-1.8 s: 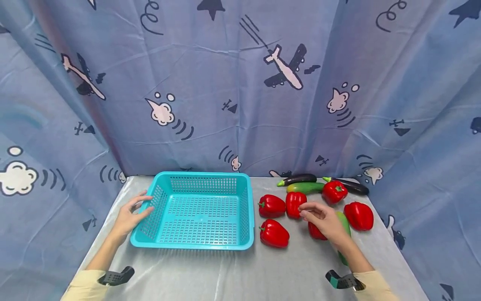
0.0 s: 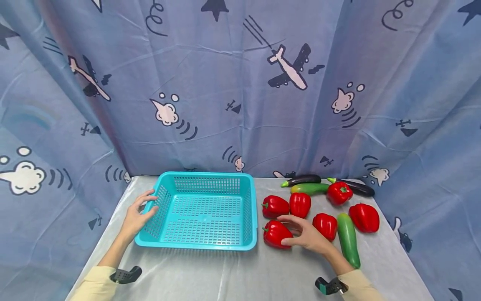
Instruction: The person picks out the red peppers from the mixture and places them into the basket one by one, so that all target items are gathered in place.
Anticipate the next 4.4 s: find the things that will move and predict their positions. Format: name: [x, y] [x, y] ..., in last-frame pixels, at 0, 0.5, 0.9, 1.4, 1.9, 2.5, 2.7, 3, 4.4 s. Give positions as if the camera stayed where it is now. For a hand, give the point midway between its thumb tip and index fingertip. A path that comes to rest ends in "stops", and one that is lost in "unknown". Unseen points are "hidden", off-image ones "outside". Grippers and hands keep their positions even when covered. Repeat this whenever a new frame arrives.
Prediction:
red bell pepper: [277, 234] [276, 232] [277, 233] [284, 228] [291, 220] [282, 205] [275, 200] [264, 194] [214, 190]
right hand: [288, 228] [280, 229] [281, 228] [291, 220] [302, 209] [292, 193] [283, 190] [271, 190] [222, 186]

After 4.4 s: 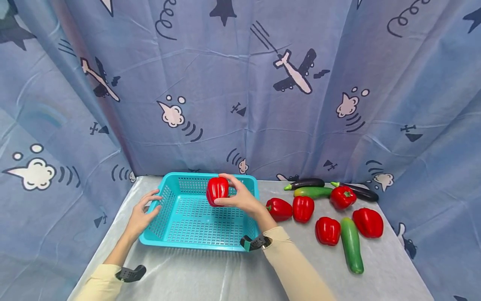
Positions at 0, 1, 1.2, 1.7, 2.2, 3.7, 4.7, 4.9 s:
red bell pepper: [218, 191] [204, 199] [202, 201] [202, 203] stops
right hand: [226, 187] [211, 194] [210, 196] [210, 198] [208, 198] [214, 190] [242, 179] [253, 180]

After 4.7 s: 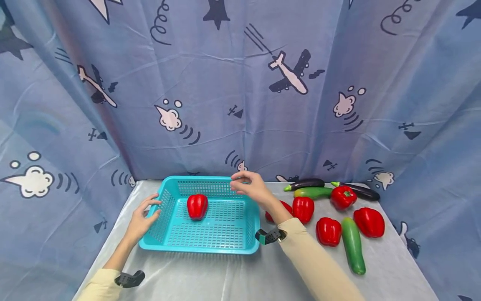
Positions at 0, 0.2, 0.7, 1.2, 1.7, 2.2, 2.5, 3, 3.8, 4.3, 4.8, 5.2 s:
right hand: [240, 181] [251, 182] [275, 187] [290, 193] [285, 197] [281, 200] [279, 202] [279, 207] [287, 196] [293, 194] [291, 194] [288, 196]

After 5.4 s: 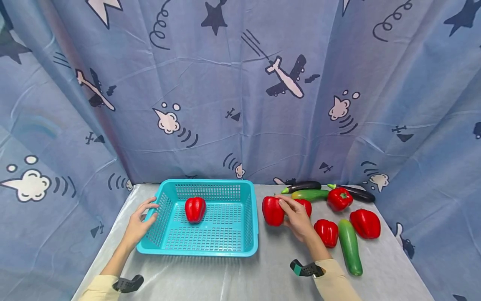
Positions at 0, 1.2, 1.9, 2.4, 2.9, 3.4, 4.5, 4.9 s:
red bell pepper: [274, 211] [271, 203] [262, 200] [246, 194] [237, 197] [226, 197] [215, 202] [213, 204]
right hand: [285, 198] [279, 199] [270, 196] [253, 190] [243, 190] [233, 190] [224, 195] [222, 196]

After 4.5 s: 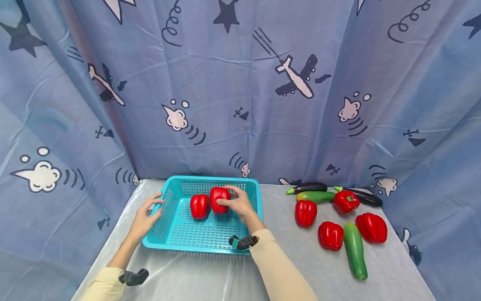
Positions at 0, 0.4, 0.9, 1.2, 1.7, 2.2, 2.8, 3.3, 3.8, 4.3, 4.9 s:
right hand: [229, 193] [227, 194] [227, 197] [228, 199] [227, 199] [228, 200] [228, 198] [234, 187] [251, 189] [285, 197] [312, 199]

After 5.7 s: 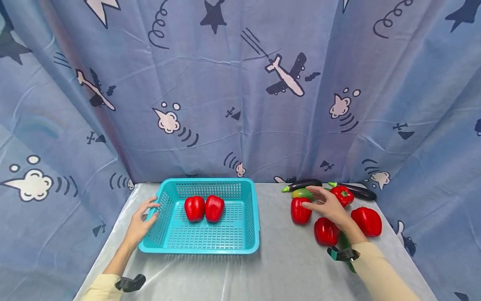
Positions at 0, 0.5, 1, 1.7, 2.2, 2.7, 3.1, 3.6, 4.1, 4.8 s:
red bell pepper: [301, 211] [301, 211] [301, 211] [301, 209] [301, 202] [295, 193] [285, 195] [273, 189] [258, 184] [240, 189]
right hand: [313, 195] [308, 199] [306, 201] [307, 201] [308, 194] [304, 183] [294, 184] [282, 180] [266, 175] [246, 183]

